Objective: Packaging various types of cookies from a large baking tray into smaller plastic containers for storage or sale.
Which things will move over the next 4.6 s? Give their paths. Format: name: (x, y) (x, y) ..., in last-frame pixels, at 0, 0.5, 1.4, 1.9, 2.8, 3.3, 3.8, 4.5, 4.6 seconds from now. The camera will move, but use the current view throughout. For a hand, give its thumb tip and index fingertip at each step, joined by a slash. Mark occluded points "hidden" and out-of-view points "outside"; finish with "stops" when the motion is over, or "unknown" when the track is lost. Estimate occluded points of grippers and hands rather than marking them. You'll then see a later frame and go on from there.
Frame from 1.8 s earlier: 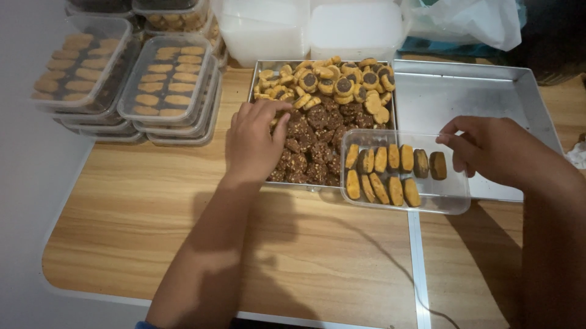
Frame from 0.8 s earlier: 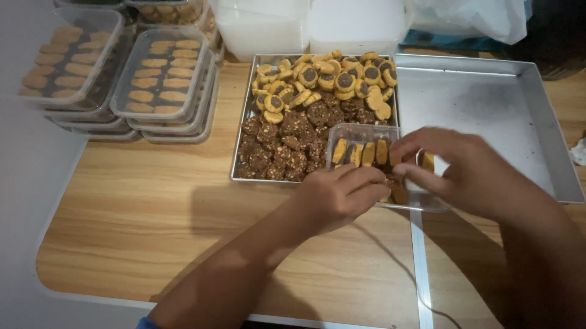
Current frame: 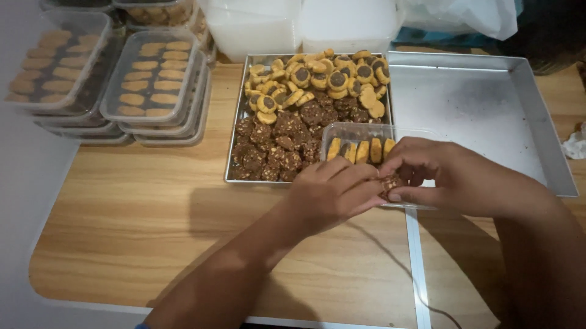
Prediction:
round chocolate nut cookie: (391, 185) (415, 185) (410, 194) stops
round chocolate nut cookie: hidden hidden hidden hidden (381, 175) (363, 173) (334, 184) (339, 188) (339, 188)
left hand: (381, 199)/(380, 182) (383, 200)/(371, 185) (309, 135)/(311, 140) (287, 133)/(278, 119) (379, 196)/(367, 179) (330, 206)/(338, 152) (350, 216)/(333, 171) (264, 122)/(267, 123) (267, 127)/(264, 126)
right hand: (393, 197)/(379, 183) (426, 200)/(412, 194) (435, 149)/(423, 144) (430, 151)/(424, 143) (399, 189)/(380, 152) (374, 184)/(358, 165) (347, 193)/(348, 180) (375, 161)/(368, 156) (379, 156)/(371, 153)

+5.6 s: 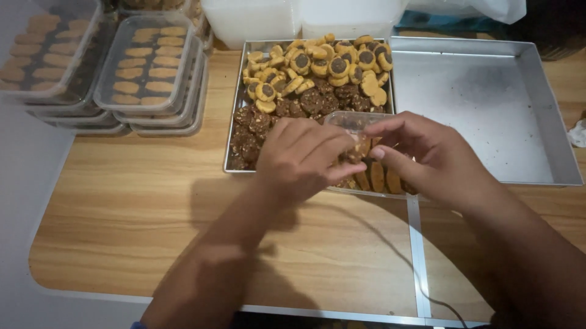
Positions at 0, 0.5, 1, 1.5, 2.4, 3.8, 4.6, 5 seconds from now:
round chocolate nut cookie: (358, 149) (356, 152) (346, 151) (341, 153) (338, 151) (332, 160) stops
round chocolate nut cookie: hidden hidden hidden hidden hidden (255, 123) (354, 149) (352, 145)
left hand: (368, 167)/(350, 137) (361, 161)/(357, 145) (333, 155)/(325, 147) (327, 152)/(328, 144) (330, 162)/(336, 144) (268, 128)/(255, 120) (362, 181)/(354, 132) (357, 173)/(332, 148)
right hand: (374, 154)/(364, 133) (367, 149)/(367, 149) (373, 160)/(350, 151) (368, 162)/(339, 147) (373, 146)/(354, 133) (380, 135)/(366, 128) (364, 151)/(368, 142) (370, 145)/(358, 133)

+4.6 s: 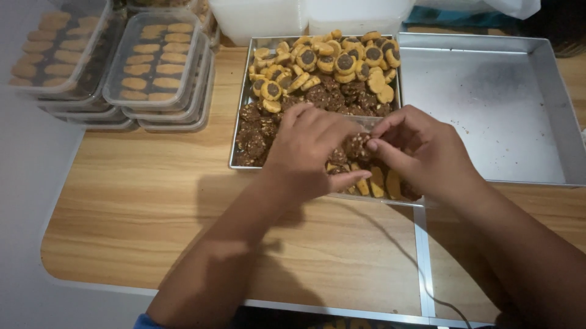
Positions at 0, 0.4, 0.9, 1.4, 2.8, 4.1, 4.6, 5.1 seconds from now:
round chocolate nut cookie: (360, 146) (358, 142) (353, 139) (348, 138) (341, 137) stops
round chocolate nut cookie: hidden hidden hidden hidden (248, 112) (374, 141) (370, 172) (366, 186)
left hand: (368, 178)/(361, 129) (363, 170)/(338, 145) (340, 145)/(334, 141) (342, 142)/(333, 141) (254, 118)/(249, 106) (363, 149)/(364, 137) (338, 136)/(350, 133) (255, 88)/(255, 89)
right hand: (370, 148)/(374, 139) (376, 142)/(364, 130) (372, 152)/(356, 135) (366, 158)/(351, 132) (392, 144)/(367, 140) (372, 154)/(368, 122) (368, 183)/(355, 166) (370, 187)/(360, 181)

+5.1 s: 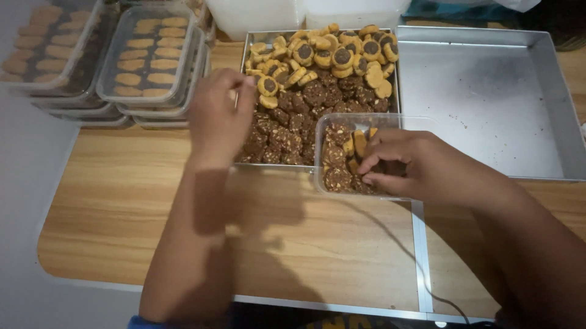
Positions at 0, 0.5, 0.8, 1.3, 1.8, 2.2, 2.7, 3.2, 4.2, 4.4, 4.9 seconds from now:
round chocolate nut cookie: hidden hidden (270, 133) (297, 120) (364, 143) (359, 143) (353, 158) stops
round chocolate nut cookie: hidden hidden hidden hidden hidden hidden hidden hidden (293, 121) (353, 142) (359, 137)
left hand: (252, 84)/(252, 85) (297, 141)/(265, 144) (286, 139)/(262, 145) (306, 124)/(313, 116) (348, 148)/(353, 138) (346, 152)/(345, 133) (241, 98)/(243, 120) (267, 146)/(247, 135) (298, 130)/(291, 123) (346, 135)/(346, 136) (318, 118)/(316, 114)
right hand: (369, 183)/(358, 177) (367, 182)/(358, 179) (378, 137)/(371, 141) (385, 123)/(375, 125) (368, 149)/(362, 132) (366, 162)/(362, 135) (367, 171)/(351, 151) (372, 161)/(353, 154) (377, 138)/(365, 128) (368, 158)/(362, 124) (368, 152)/(368, 131)

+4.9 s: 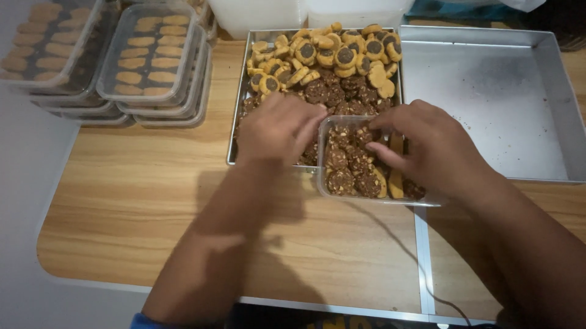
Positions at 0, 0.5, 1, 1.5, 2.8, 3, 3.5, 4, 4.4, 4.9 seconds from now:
round chocolate nut cookie: hidden hidden hidden (243, 129) (392, 167) (387, 164) (382, 153) stops
round chocolate nut cookie: hidden hidden hidden hidden hidden hidden hidden (259, 126) (370, 149) (402, 156)
left hand: (321, 118)/(319, 114) (247, 108)/(251, 114) (245, 131)/(250, 125) (241, 130)/(248, 131) (357, 152)/(358, 148) (350, 150)/(352, 142) (264, 108)/(262, 103) (270, 138)/(261, 123) (367, 175)/(371, 141) (362, 169)/(354, 132)
right hand: (371, 152)/(371, 131) (372, 151)/(365, 133) (375, 145)/(369, 130) (382, 139)/(371, 124) (402, 184)/(393, 168) (398, 179)/(387, 165) (395, 168)/(383, 151) (393, 159)/(379, 141) (390, 168)/(381, 123) (409, 174)/(398, 158)

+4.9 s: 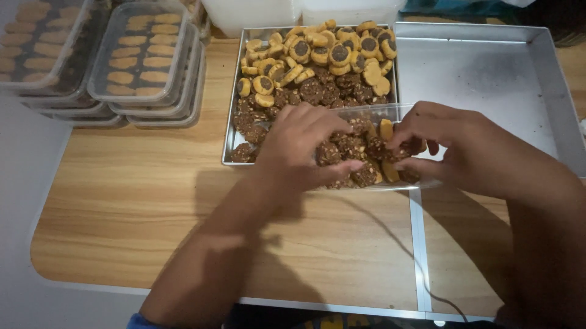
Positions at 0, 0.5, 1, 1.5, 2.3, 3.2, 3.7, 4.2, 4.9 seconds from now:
round chocolate nut cookie: (397, 154) (388, 173) stops
round chocolate nut cookie: hidden hidden (275, 139) (309, 122) (385, 127) (382, 126) (383, 126) (383, 126) hidden
round chocolate nut cookie: hidden hidden hidden hidden hidden hidden hidden (268, 116) (367, 141)
left hand: (357, 167)/(349, 130) (260, 111)/(251, 128) (294, 153)/(282, 143) (310, 136)/(310, 122) (348, 150)/(347, 126) (317, 120)/(316, 121) (264, 105)/(262, 87) (271, 124)/(270, 107) (359, 152)/(354, 151)
right hand: (404, 171)/(393, 156) (395, 175)/(385, 169) (409, 134)/(407, 140) (402, 128)/(398, 116) (391, 131)/(388, 116) (404, 124)/(385, 118) (440, 98)/(416, 96) (432, 100)/(410, 97) (385, 154)/(368, 128)

